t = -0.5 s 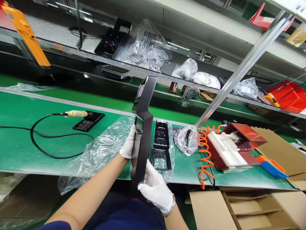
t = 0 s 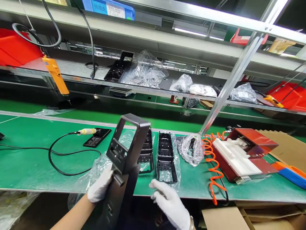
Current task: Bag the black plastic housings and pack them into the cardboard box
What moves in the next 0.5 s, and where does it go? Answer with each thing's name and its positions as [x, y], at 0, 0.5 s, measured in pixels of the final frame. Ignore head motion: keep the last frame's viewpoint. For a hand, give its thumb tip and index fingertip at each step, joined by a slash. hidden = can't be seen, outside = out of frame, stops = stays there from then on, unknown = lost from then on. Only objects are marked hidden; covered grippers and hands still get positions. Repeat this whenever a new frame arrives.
right hand: [152, 196]/[148, 184] [172, 184]/[166, 171]

